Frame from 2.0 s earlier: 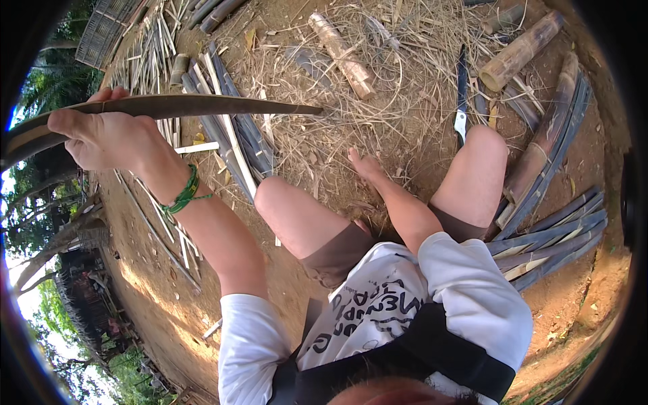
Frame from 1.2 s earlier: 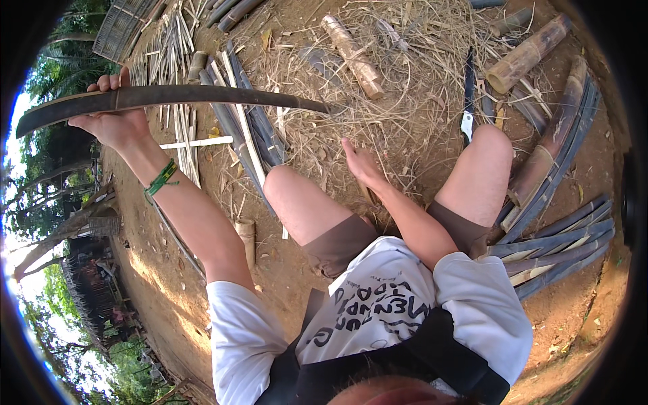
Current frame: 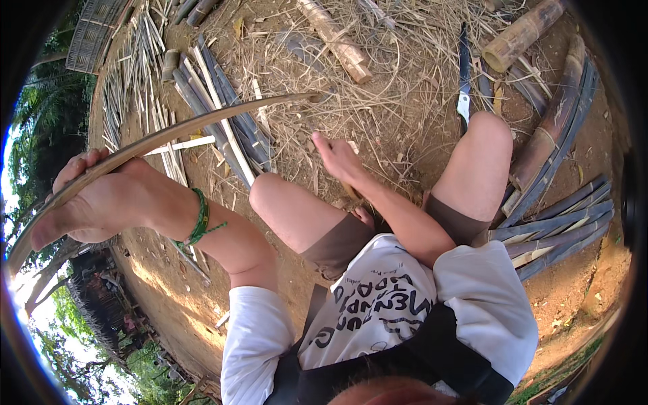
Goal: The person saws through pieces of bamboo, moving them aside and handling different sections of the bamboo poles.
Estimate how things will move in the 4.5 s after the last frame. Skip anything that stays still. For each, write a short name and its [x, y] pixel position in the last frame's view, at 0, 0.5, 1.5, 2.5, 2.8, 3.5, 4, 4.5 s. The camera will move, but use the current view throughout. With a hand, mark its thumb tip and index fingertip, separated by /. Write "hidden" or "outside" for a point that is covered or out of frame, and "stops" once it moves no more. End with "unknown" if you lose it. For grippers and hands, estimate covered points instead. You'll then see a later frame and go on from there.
dark bamboo slat with a shaved stripe: [197, 123] [192, 119] [181, 114] [186, 127] [182, 137] [174, 135] [176, 143] [179, 145]
machete with a wooden handle: [309, 130] [327, 128] [270, 119] [297, 128] [333, 125] [348, 125] [311, 134] [319, 135]
left hand: [45, 265]/[77, 175] [35, 239]/[71, 168] [29, 190]/[38, 165] [51, 242]/[55, 183] [58, 252]/[60, 193] [53, 235]/[58, 198] [58, 203]/[62, 202] [60, 226]/[68, 205]
right hand: [315, 136]/[330, 165] [333, 140]/[340, 162] [294, 143]/[309, 168] [307, 141]/[325, 169] [337, 131]/[350, 158] [351, 135]/[360, 156] [314, 147]/[323, 168] [325, 145]/[338, 169]

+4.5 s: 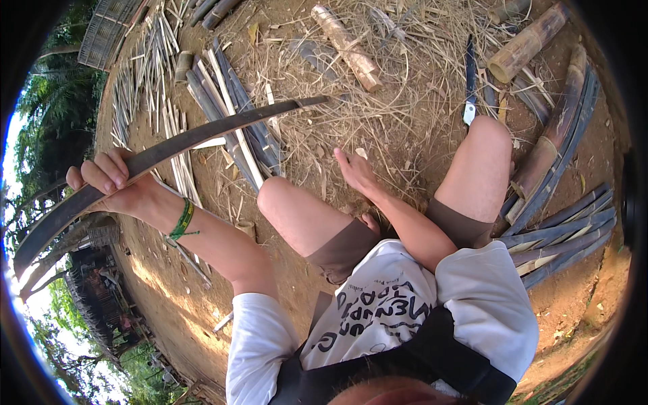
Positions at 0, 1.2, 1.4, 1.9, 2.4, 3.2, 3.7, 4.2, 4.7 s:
dark bamboo slat with a shaved stripe: [197, 135] [193, 139] [194, 140] [199, 147] [202, 154] [185, 141] [150, 98] outside [112, 153]
machete with a wooden handle: [329, 140] [327, 129] [330, 127] [320, 130] [327, 124] [367, 121] [291, 40] outside [207, 44]
left hand: [68, 202]/[79, 181] [70, 194]/[84, 178] [69, 194]/[82, 186] [78, 192]/[90, 202] [83, 212]/[93, 215] [76, 174]/[86, 180] [69, 108]/[94, 72] unknown
right hand: [335, 149]/[346, 173] [337, 139]/[351, 164] [337, 138]/[352, 164] [332, 144]/[349, 166] [335, 134]/[353, 162] [369, 134]/[384, 152] [292, 114]/[306, 112] [252, 71]/[283, 72] [218, 141]/[238, 124]

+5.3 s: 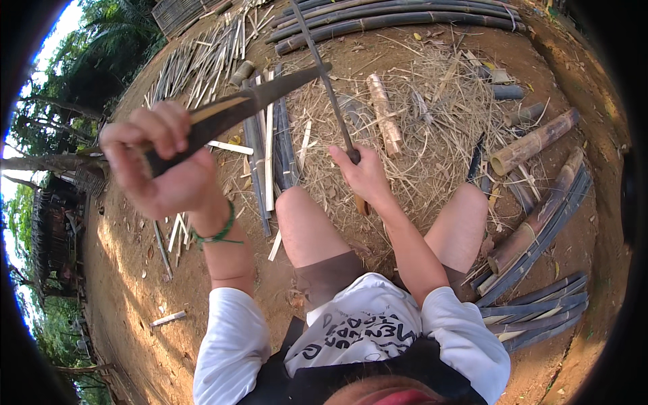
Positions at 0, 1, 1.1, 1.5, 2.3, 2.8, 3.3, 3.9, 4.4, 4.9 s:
dark bamboo slat with a shaved stripe: [253, 99] [314, 115] [318, 114] [317, 115] [317, 119] [325, 116] [316, 118] [309, 118] [296, 117] [264, 126]
machete with a wooden handle: [334, 106] [287, 142] [311, 144] [305, 136] [284, 146] [320, 158] [317, 154] [297, 151] [372, 171] [376, 195]
left hand: [112, 154]/[138, 143] [271, 180]/[267, 182] [269, 174]/[266, 179] [255, 166]/[258, 174] [254, 166]/[264, 174] [249, 160]/[261, 168] [223, 148]/[239, 157] [222, 146]/[240, 157] [206, 146]/[190, 126] [159, 181]/[194, 166]
right hand: [330, 152]/[341, 169] [328, 172]/[340, 193] [332, 167]/[342, 189] [330, 172]/[336, 194] [322, 187]/[331, 208] [333, 176]/[337, 205] [326, 171]/[326, 193] [328, 187]/[334, 208] [372, 197]/[380, 212] [378, 224]/[386, 225]

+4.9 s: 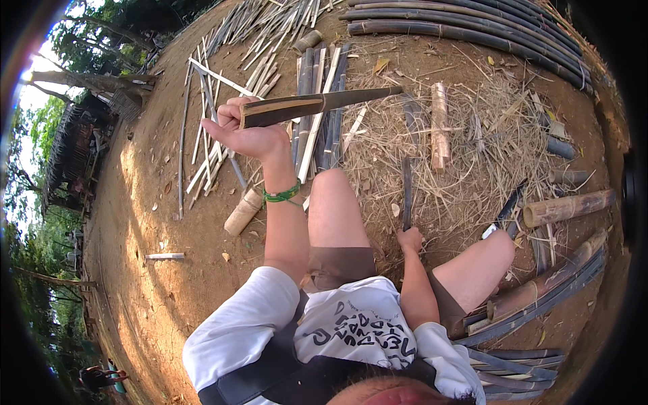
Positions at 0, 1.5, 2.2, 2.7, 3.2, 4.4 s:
dark bamboo slat with a shaved stripe: [324, 102] [446, 196] [445, 187] [305, 110] [268, 118] [268, 114]
machete with a wooden handle: [407, 200] [419, 184] [443, 198] [442, 194] [410, 192] [418, 191]
left hand: [198, 128]/[240, 122] [396, 214]/[401, 222] [392, 232]/[395, 240] [303, 147]/[307, 151] [316, 180]/[305, 181] [320, 162]/[308, 152]
right hand: [399, 229]/[407, 233] [401, 213]/[403, 221] [421, 213]/[419, 218] [422, 211]/[421, 216] [403, 224]/[414, 225] [407, 232]/[419, 230]

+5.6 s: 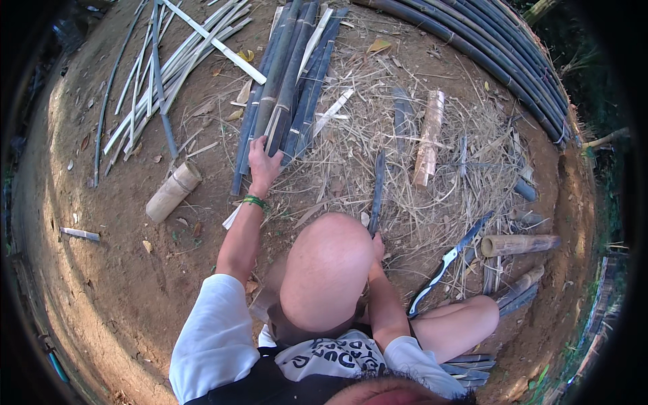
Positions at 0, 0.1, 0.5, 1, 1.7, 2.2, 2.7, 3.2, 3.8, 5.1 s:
machete with a wooden handle: [377, 200] [378, 201] [378, 200] [378, 197] [377, 202] [375, 202] [375, 201] [374, 194] [374, 214] [374, 214]
dark bamboo slat: [291, 79] [293, 78] [298, 78] [290, 83] [321, 96] [322, 98] [328, 100] [345, 98] [569, 185] [466, 376]
pale bamboo slat: [311, 49] [311, 49] hidden hidden hidden [326, 144] [351, 130] stops
left hand: [279, 151]/[266, 137] [278, 152]/[266, 137] [277, 144]/[266, 129] [267, 154]/[254, 144] [325, 172]/[317, 165] [323, 172]/[308, 164] [323, 167]/[322, 172] [316, 155]/[309, 158] [445, 166]/[449, 148] [386, 175]/[380, 166]
right hand: [362, 238]/[372, 234] [363, 238]/[372, 235] [363, 237]/[372, 235] [361, 237]/[371, 234] [362, 238]/[372, 235] [360, 237]/[370, 233] [360, 236]/[369, 234] [352, 216]/[371, 216] [549, 190]/[543, 194] [407, 349]/[410, 356]

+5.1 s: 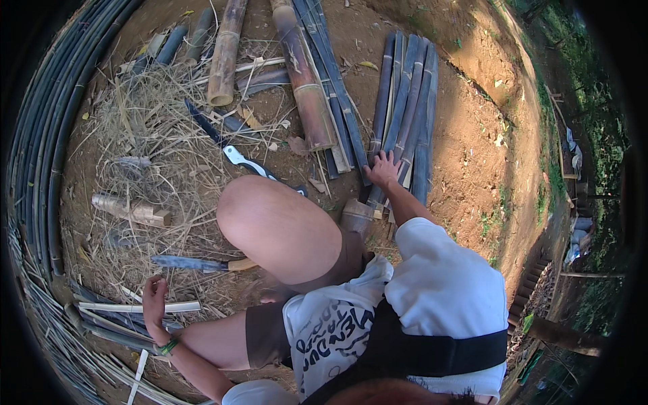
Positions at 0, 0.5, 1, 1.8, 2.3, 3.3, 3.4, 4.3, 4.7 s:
long thick reddish-brown bamboo pole: [303, 71] [303, 71] [303, 71] [303, 71] [303, 71] [303, 71] [303, 71] [296, 72] [259, 75]
left hand: [162, 280]/[160, 278] [162, 281]/[160, 278] [166, 285]/[162, 279] [165, 292]/[161, 288] [134, 329]/[132, 321] [138, 327]/[136, 320] [139, 328]/[136, 321] [156, 286]/[152, 282] [165, 277]/[160, 271]
right hand: [365, 168]/[376, 158] [354, 169]/[367, 152] [356, 143]/[363, 134] [334, 138]/[348, 135] [334, 169]/[348, 145] [302, 90]/[302, 87] [320, 91]/[321, 88] [289, 121]/[314, 99] [275, 137]/[291, 117]

